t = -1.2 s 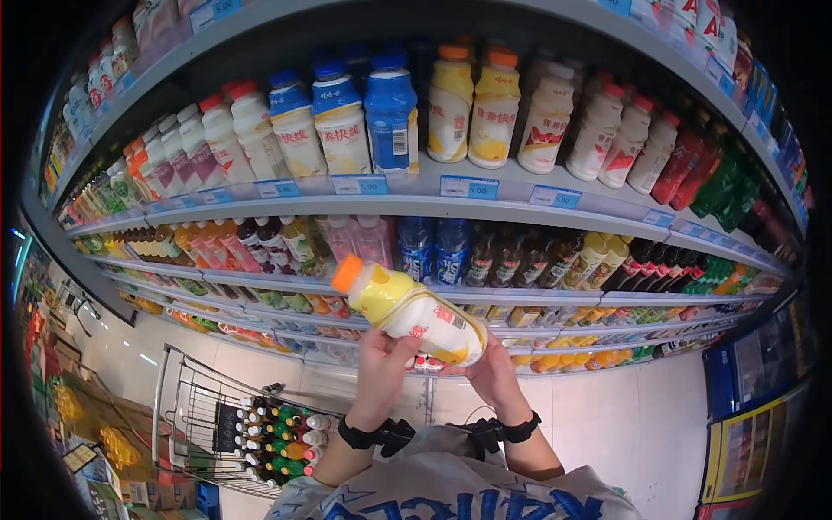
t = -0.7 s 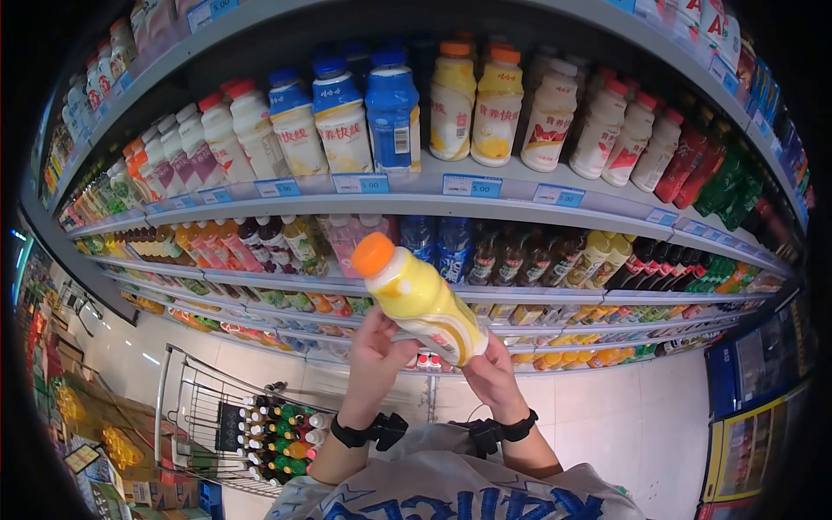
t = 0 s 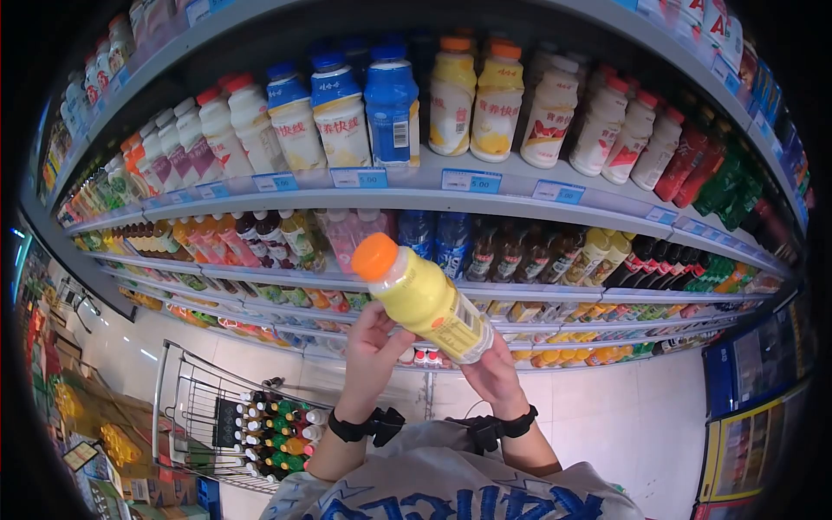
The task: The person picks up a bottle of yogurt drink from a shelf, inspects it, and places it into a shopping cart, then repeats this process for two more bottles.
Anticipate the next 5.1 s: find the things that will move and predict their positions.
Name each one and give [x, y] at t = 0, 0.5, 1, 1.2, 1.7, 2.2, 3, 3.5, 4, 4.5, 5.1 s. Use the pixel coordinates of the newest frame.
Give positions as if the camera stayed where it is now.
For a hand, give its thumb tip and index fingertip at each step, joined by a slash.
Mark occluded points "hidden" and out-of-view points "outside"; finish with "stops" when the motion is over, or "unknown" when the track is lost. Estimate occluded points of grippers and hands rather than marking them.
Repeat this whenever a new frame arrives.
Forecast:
yellow and white yogurt drink bottle with orange cap: [426, 302] [413, 311] [411, 311] [414, 315] [411, 311] [444, 332] [460, 333] [464, 348] [390, 396] [325, 482] [307, 510]
left hand: [418, 338]/[405, 297] [404, 332]/[397, 301] [393, 325]/[391, 295] [395, 336]/[393, 296] [399, 325]/[390, 290] [442, 368]/[424, 305] [433, 307]/[430, 282] [418, 330]/[434, 315] [360, 400]/[332, 382] [286, 489]/[282, 473] outside/[291, 513]
right hand: [492, 348]/[464, 313] [491, 342]/[446, 329] [470, 370]/[459, 318] [489, 359]/[438, 336] [453, 378]/[456, 319] [439, 380]/[442, 326] [485, 403]/[491, 331] [499, 384]/[492, 332] [444, 384]/[418, 384] [365, 471]/[349, 458] [314, 492]/[317, 498]

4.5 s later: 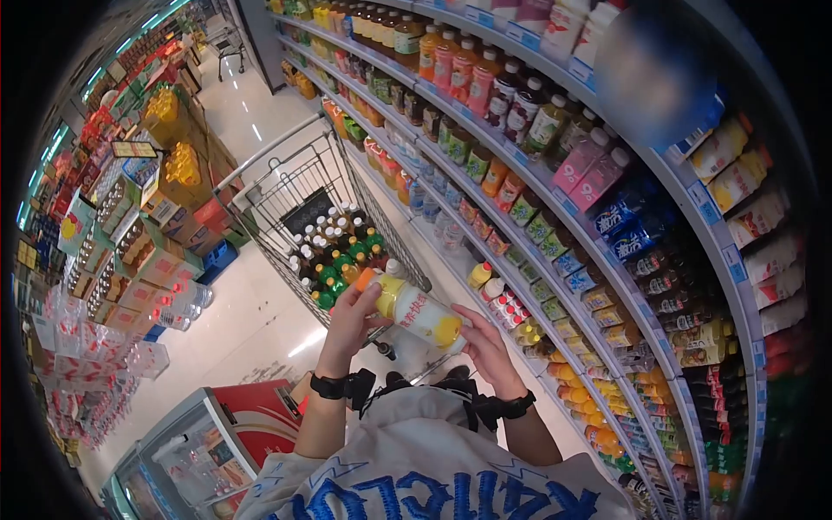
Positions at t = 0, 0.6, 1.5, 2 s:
yellow and white yogurt drink bottle with orange cap: [415, 311] [344, 326] [353, 301] [359, 313]
left hand: [375, 287]/[378, 273] [343, 335]/[330, 316] [361, 302]/[347, 299] [363, 310]/[361, 316]
right hand: [464, 329]/[454, 309] [367, 316]/[358, 325] [356, 296]/[357, 307] [360, 306]/[363, 315]

